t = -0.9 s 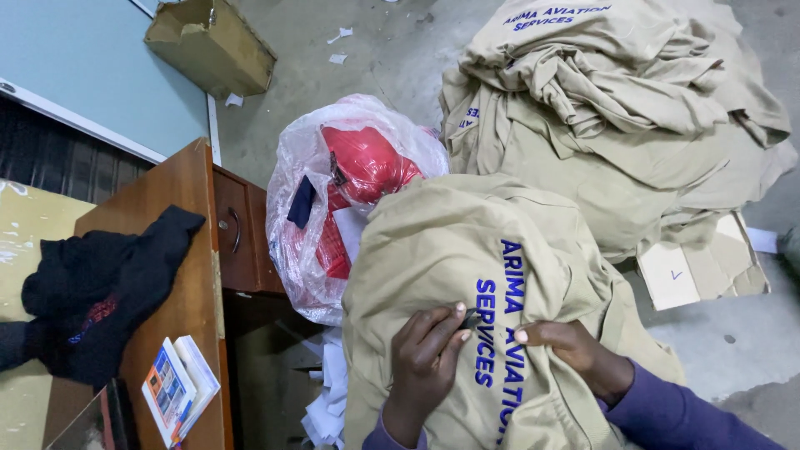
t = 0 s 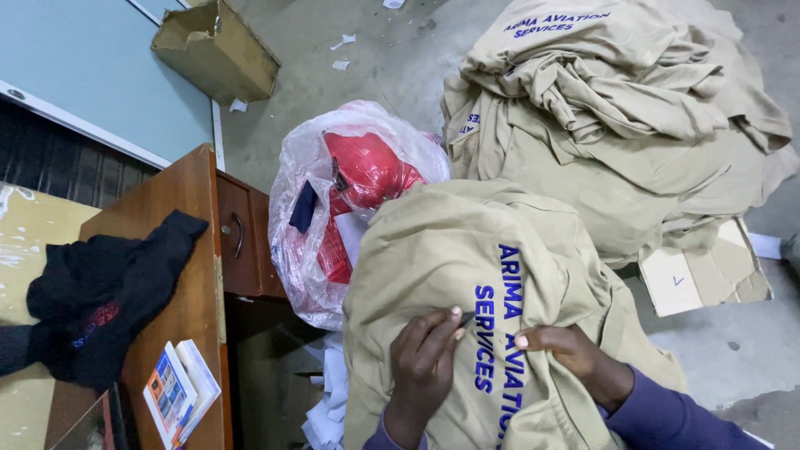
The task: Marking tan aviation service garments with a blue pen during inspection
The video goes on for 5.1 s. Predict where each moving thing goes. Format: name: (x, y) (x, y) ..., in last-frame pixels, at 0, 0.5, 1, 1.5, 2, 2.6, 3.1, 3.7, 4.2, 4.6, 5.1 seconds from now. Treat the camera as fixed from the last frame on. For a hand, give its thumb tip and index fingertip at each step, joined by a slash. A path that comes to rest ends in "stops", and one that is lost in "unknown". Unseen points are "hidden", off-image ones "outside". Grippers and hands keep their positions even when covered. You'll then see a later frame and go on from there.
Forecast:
small dark pen-like tool: (464, 320) (468, 320) (469, 318) (465, 314) (469, 307) (471, 303) (467, 347) (463, 401) (456, 394) stops
left hand: (457, 325)/(459, 314) (463, 323)/(463, 305) (464, 322)/(467, 302) (463, 320)/(467, 299) (465, 312)/(468, 300) (463, 308)/(466, 295) (395, 360)/(383, 327) (459, 412)/(456, 371) (459, 403)/(454, 376) (453, 402)/(454, 377) (450, 402)/(454, 378)
right hand: (517, 342)/(497, 340) (512, 343)/(492, 320) (510, 342)/(489, 307) (508, 344)/(494, 310) (511, 346)/(499, 314) (513, 342)/(498, 308) (509, 374)/(494, 336) (529, 387)/(524, 388) (547, 372)/(536, 374) stops

